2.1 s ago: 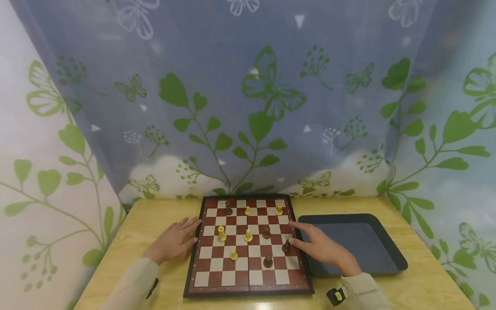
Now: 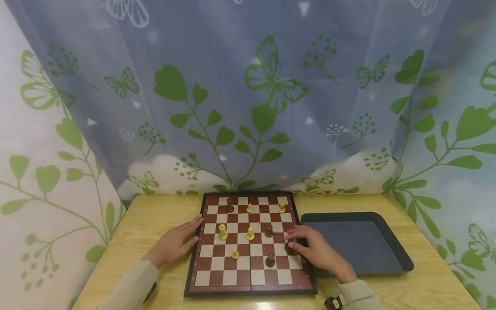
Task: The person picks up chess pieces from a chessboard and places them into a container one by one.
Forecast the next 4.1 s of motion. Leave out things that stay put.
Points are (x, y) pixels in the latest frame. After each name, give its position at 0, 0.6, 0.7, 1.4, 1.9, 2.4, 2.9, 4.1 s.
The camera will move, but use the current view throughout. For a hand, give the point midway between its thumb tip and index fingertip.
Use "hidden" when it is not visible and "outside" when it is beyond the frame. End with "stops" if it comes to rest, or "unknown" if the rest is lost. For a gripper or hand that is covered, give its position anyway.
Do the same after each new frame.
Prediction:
dark brown chess piece: (288, 246) (288, 247) (287, 247) (289, 240) (291, 237) (294, 234) (299, 236) (314, 236)
right hand: (285, 238) (284, 238) (284, 238) (285, 231) (287, 229) (290, 227) (293, 229) (309, 228)

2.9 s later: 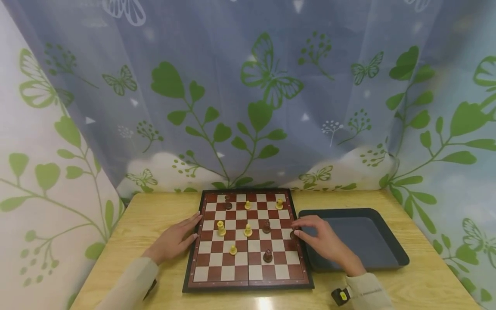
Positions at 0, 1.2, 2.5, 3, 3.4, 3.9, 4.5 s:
dark brown chess piece: (295, 232) (310, 232) (328, 227) (336, 226) (339, 225) (342, 225) (347, 227)
right hand: (290, 226) (305, 224) (325, 218) (331, 218) (334, 217) (337, 216) (341, 218)

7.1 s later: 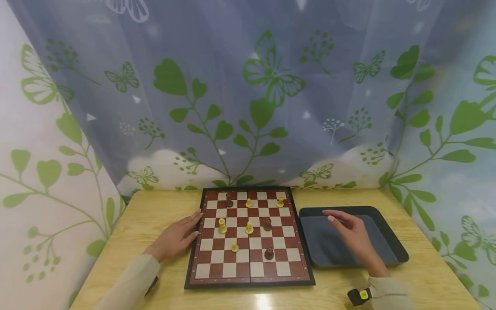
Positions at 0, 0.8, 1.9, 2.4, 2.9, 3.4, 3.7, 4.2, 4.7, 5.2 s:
dark brown chess piece: (269, 253) (269, 253) (269, 253) (269, 253) (269, 253) (271, 251) (279, 245) (301, 237) (322, 241) (326, 242)
right hand: (322, 212) (299, 227) (265, 244) (264, 244) (265, 244) (268, 242) (276, 235) (302, 228) (320, 232) (324, 232)

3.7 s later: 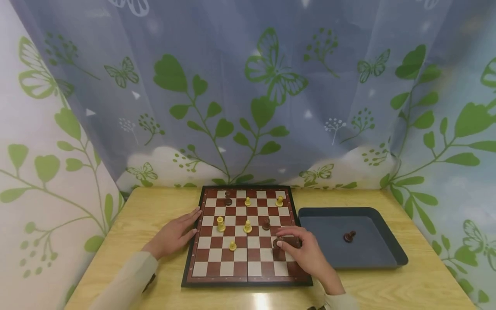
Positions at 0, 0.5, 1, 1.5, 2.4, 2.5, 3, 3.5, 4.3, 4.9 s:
dark brown chess piece: (277, 245) (300, 237) (321, 241) (325, 243) (328, 239) (328, 239) (326, 242) (327, 244) hidden hidden
right hand: (274, 235) (301, 228) (319, 233) (323, 233) (327, 232) (326, 232) (324, 233) (323, 233) (323, 233) (313, 222)

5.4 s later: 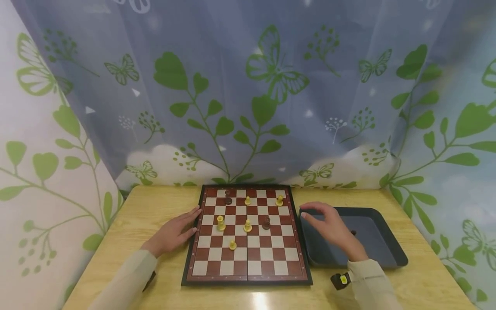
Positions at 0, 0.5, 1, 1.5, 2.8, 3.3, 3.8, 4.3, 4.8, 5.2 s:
pale yellow chess piece: (280, 201) (280, 201) (280, 201) (279, 201) (278, 197) (282, 195) (292, 199) (300, 202) (306, 210) (311, 217)
right hand: (298, 208) (287, 194) (281, 194) (278, 195) (277, 192) (281, 190) (290, 192) (297, 195) (303, 203) (308, 210)

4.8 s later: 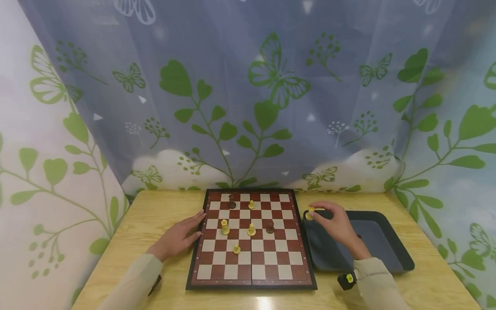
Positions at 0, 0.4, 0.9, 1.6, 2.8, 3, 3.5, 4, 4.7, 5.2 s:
pale yellow chess piece: (309, 214) (314, 220) (323, 235) (328, 244) (328, 246) (327, 248) (337, 251) (347, 254) stops
right hand: (306, 206) (312, 213) (319, 227) (326, 234) (324, 237) (324, 237) (323, 237) (322, 238) (291, 224) (276, 220)

